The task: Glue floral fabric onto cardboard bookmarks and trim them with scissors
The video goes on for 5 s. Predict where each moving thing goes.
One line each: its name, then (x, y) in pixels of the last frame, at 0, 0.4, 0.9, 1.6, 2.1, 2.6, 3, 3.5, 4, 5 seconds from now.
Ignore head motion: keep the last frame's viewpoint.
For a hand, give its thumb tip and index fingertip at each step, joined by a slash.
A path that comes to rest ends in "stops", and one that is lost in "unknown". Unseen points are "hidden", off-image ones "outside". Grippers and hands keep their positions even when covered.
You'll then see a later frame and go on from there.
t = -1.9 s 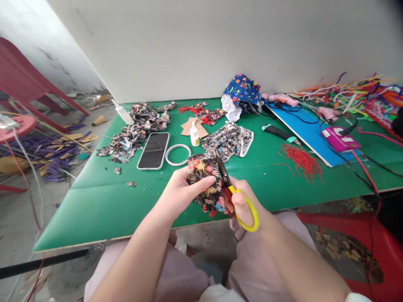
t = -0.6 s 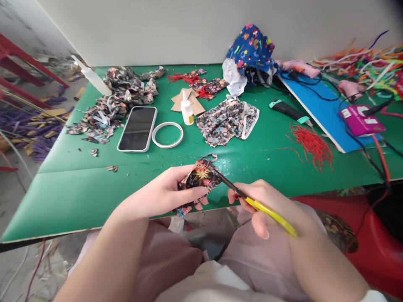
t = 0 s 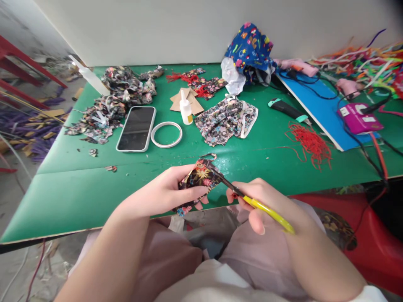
left hand: (210, 190)/(207, 190) (211, 191)/(210, 189) (210, 191)/(207, 190) (208, 190)/(205, 189) (211, 191)/(209, 191) (216, 194)/(216, 194) stops
right hand: (255, 229)/(234, 205) (256, 224)/(235, 206) (251, 220)/(238, 209) (231, 222)/(231, 205) (235, 238)/(233, 205) (253, 224)/(237, 209) (249, 215)/(236, 209) (267, 222)/(229, 206) (266, 232)/(228, 206) (250, 214)/(235, 210)

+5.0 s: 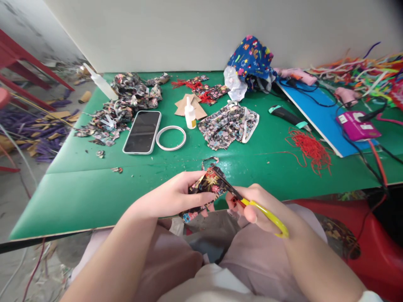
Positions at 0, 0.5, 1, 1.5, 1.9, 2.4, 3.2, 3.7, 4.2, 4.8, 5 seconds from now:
yellow-handled scissors: (244, 200) (243, 201) (244, 201) (244, 201) (243, 200) (243, 201) (243, 200) (243, 200) (266, 184) (226, 145) (235, 138)
black floral fabric bookmark: (202, 190) (202, 191) (202, 190) (204, 192) (204, 194) (205, 195) (205, 195) (205, 194) (200, 180) (188, 173) (195, 161)
left hand: (218, 196)/(217, 196) (218, 196)/(215, 195) (218, 196)/(216, 197) (221, 198)/(221, 199) (221, 201)/(223, 201) (222, 201)/(223, 202) (222, 202)/(224, 204) (222, 201)/(224, 202) (214, 191)/(215, 191) (189, 157)/(185, 170) (170, 141)/(174, 150)
right hand: (252, 215)/(237, 212) (246, 215)/(237, 213) (253, 236)/(232, 210) (246, 218)/(230, 209) (258, 219)/(230, 209) (251, 218)/(231, 209) (247, 215)/(236, 212) (243, 216)/(236, 212) (258, 208)/(244, 185) (200, 159)/(210, 148) (211, 145)/(225, 139)

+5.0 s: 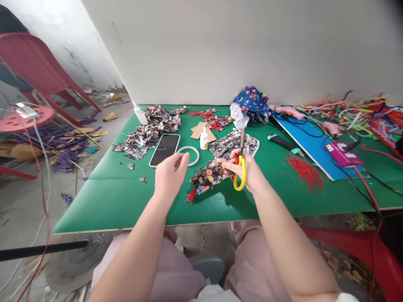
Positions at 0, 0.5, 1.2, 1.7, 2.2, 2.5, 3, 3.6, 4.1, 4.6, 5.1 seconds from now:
yellow-handled scissors: (241, 159) (255, 155) (224, 186) (220, 191) (221, 190) stops
black floral fabric bookmark: (210, 175) (221, 166) (176, 153) (178, 150) (183, 152) stops
left hand: (193, 159)/(193, 166) (231, 186)/(231, 192) (181, 154)/(180, 155) (187, 157)/(182, 156) (195, 163)/(189, 160) stops
right hand: (223, 163)/(233, 159) (234, 152)/(246, 153) (209, 197)/(216, 190) (204, 207)/(212, 194) (217, 201)/(213, 194) (216, 201)/(213, 195) (220, 201)/(214, 196) (215, 195)/(217, 197) (209, 194)/(218, 197) (215, 198)/(215, 197) (227, 202)/(212, 196)

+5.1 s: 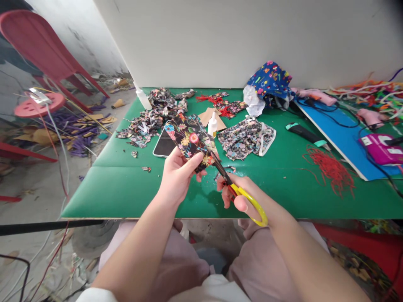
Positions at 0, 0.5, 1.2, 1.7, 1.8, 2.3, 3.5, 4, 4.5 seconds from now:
black floral fabric bookmark: (191, 141) (198, 143) (200, 145) (200, 145) (200, 145) (200, 145) (203, 147) stops
left hand: (205, 154)/(198, 149) (211, 158)/(203, 153) (213, 159)/(206, 155) (212, 158)/(205, 155) (212, 159)/(205, 154) (213, 159)/(205, 155) (216, 162)/(209, 158) stops
right hand: (241, 204)/(220, 191) (240, 199)/(223, 191) (231, 188)/(225, 193) (226, 186)/(223, 194) (229, 188)/(223, 194) (243, 197)/(220, 190) (241, 192)/(222, 192) (236, 186)/(223, 193) (232, 184)/(224, 193)

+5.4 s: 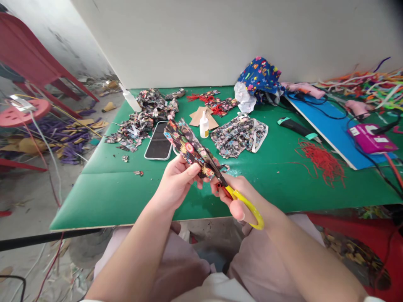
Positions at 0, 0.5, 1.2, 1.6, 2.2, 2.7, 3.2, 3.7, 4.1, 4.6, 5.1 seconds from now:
left hand: (204, 164)/(201, 163) (205, 167)/(201, 162) (207, 167)/(202, 163) (207, 167)/(202, 163) (203, 161)/(201, 161) (203, 161)/(203, 163) (205, 162)/(204, 163) (206, 162)/(204, 163) (206, 162)/(204, 163) (206, 163)/(206, 163) (199, 157)/(196, 150)
right hand: (235, 208)/(215, 194) (233, 205)/(216, 194) (229, 196)/(219, 196) (226, 193)/(218, 195) (234, 202)/(213, 192) (235, 203)/(210, 191) (227, 194)/(205, 188) (226, 191)/(205, 190) (220, 189)/(205, 190) (217, 186)/(209, 192) (228, 202)/(212, 195)

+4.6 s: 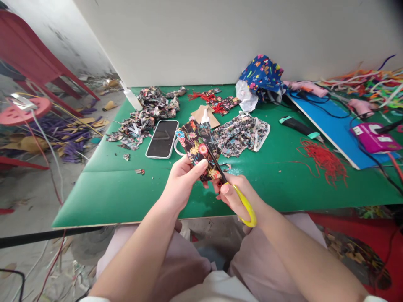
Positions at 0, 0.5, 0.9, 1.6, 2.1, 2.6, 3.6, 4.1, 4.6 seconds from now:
black floral fabric bookmark: (200, 152) (196, 156) (199, 158) (201, 160) (202, 159) (202, 159) (201, 163) (209, 168) (208, 169)
left hand: (208, 162)/(208, 161) (201, 155)/(197, 149) (206, 160)/(202, 153) (206, 161)/(204, 153) (207, 162)/(204, 155) (208, 162)/(205, 155) (201, 156)/(201, 155) (209, 161)/(207, 160) (209, 161)/(207, 160)
right hand: (220, 185)/(210, 191) (231, 201)/(214, 194) (234, 200)/(214, 192) (226, 191)/(214, 195) (224, 187)/(215, 195) (219, 184)/(218, 196) (229, 198)/(210, 193) (231, 192)/(218, 196) (226, 186)/(219, 198)

